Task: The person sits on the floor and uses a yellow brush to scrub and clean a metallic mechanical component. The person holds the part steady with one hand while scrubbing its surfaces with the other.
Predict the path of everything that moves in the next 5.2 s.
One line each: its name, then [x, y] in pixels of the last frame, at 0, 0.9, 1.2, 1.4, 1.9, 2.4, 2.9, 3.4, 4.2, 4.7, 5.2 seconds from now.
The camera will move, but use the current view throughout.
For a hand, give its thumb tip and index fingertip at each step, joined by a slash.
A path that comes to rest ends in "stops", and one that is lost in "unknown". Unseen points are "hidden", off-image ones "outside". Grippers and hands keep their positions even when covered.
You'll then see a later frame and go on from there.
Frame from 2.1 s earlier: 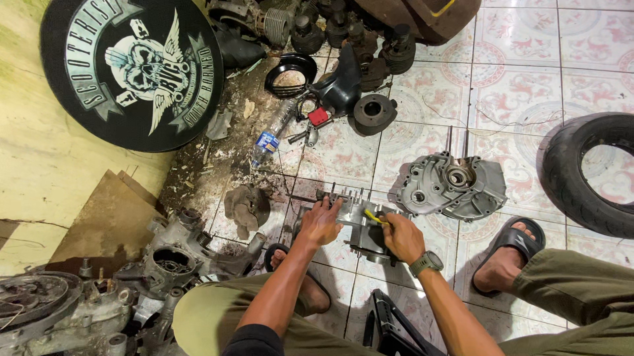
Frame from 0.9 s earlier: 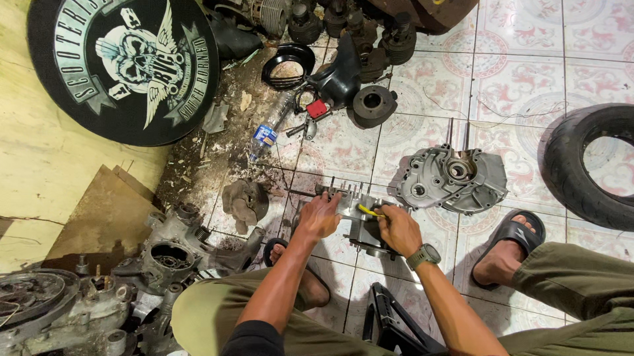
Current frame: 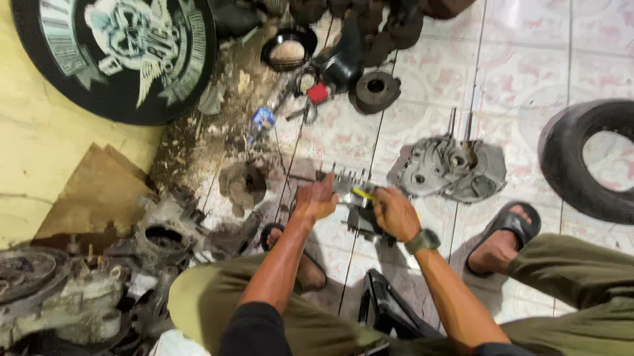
yellow brush: [367, 195] [370, 180] [366, 180] [363, 180] [353, 179] [354, 180] [355, 182] [355, 183] [351, 174] [343, 174] [342, 166]
right hand: [376, 206]/[374, 203] [379, 184]/[381, 177] [371, 178]/[375, 176] [370, 176]/[374, 176] [351, 178]/[357, 176] [335, 178]/[346, 175] [332, 181]/[343, 177] [350, 184]/[362, 184] [338, 173]/[351, 173] [332, 180]/[339, 176] [332, 173]/[339, 174]

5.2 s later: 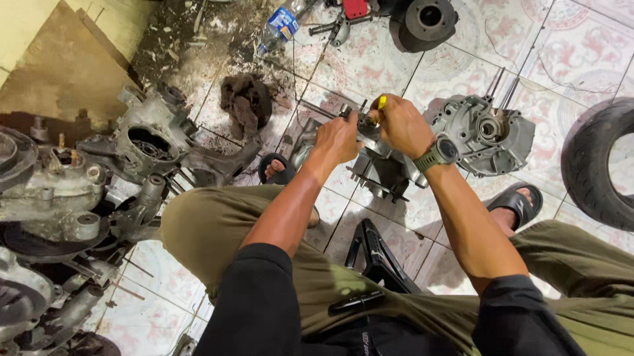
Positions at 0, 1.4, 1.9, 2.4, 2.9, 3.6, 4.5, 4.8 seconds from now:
yellow brush: [380, 105] [396, 111] [396, 130] [405, 131] [399, 141] [400, 140] [404, 138] [394, 137]
left hand: [362, 144]/[353, 115] [361, 147]/[353, 117] [362, 145]/[360, 114] [361, 148]/[356, 113] [361, 146]/[354, 112] [361, 144]/[349, 113] [345, 146]/[341, 112] [345, 148]/[344, 112]
right hand: [368, 111]/[374, 113] [389, 110]/[386, 106] [393, 133]/[390, 128] [406, 136]/[401, 131] [401, 144]/[395, 139] [399, 143]/[391, 134] [403, 140]/[395, 134] [391, 140]/[383, 133]

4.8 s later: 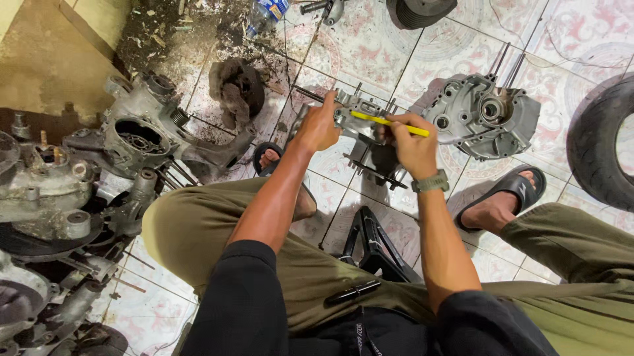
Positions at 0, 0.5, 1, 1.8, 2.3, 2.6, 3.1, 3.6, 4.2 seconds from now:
yellow brush: [390, 123] [378, 127] [363, 126] [367, 142] [379, 129] [365, 137] [374, 131] [366, 140] [365, 144]
left hand: [341, 134]/[338, 97] [330, 132]/[336, 95] [330, 128]/[337, 94] [329, 129]/[333, 92] [335, 131]/[337, 93] [332, 128]/[335, 93] [335, 128]/[335, 95] [329, 127]/[333, 94] [330, 132]/[335, 96]
right hand: [387, 125]/[379, 118] [381, 130]/[373, 123] [364, 131]/[356, 127] [363, 145]/[357, 137] [374, 132]/[368, 122] [362, 140]/[355, 131] [371, 135]/[363, 125] [364, 144]/[359, 136] [361, 147]/[355, 138]

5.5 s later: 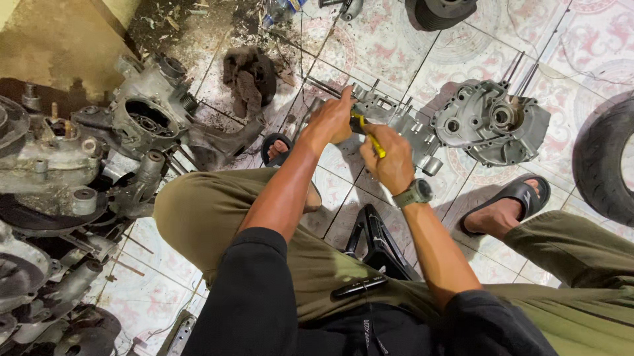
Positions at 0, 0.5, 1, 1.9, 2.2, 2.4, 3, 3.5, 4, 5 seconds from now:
yellow brush: [369, 136] [396, 132] [396, 131] [401, 124] [403, 126] [413, 124] [399, 123] [402, 118] [407, 120] [403, 125]
left hand: [342, 127]/[351, 90] [343, 129]/[348, 91] [340, 122]/[348, 89] [341, 127]/[347, 90] [341, 128]/[347, 92] [342, 127]/[348, 92] [344, 130]/[350, 92] [342, 126]/[349, 91] [342, 130]/[346, 89] [369, 114]/[347, 90]
right hand: [367, 141]/[362, 133] [395, 134]/[390, 126] [395, 132]/[390, 124] [406, 127]/[396, 120] [407, 129]/[397, 123] [417, 126]/[407, 120] [404, 123]/[396, 118] [406, 120]/[398, 116] [409, 123]/[401, 119] [414, 126]/[402, 118]

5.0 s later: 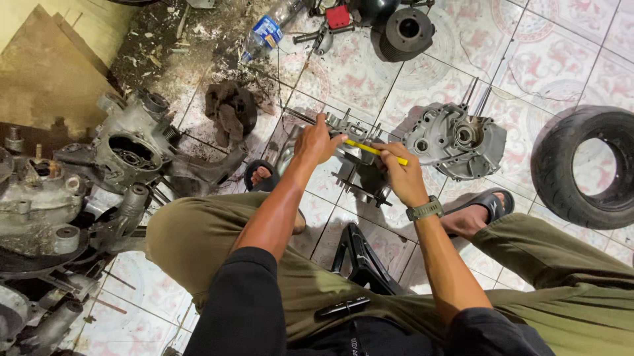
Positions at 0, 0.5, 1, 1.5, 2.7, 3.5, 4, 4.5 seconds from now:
left hand: [345, 142]/[324, 121] [345, 139]/[323, 118] [343, 138]/[324, 121] [333, 142]/[324, 120] [330, 145]/[326, 116] [331, 143]/[326, 117] stops
right hand: [385, 152]/[374, 145] [367, 162]/[349, 138] [357, 155]/[347, 144] [359, 156]/[353, 149] [360, 157]/[354, 151] [363, 161]/[357, 149] [372, 160]/[361, 148] [362, 161]/[352, 144]

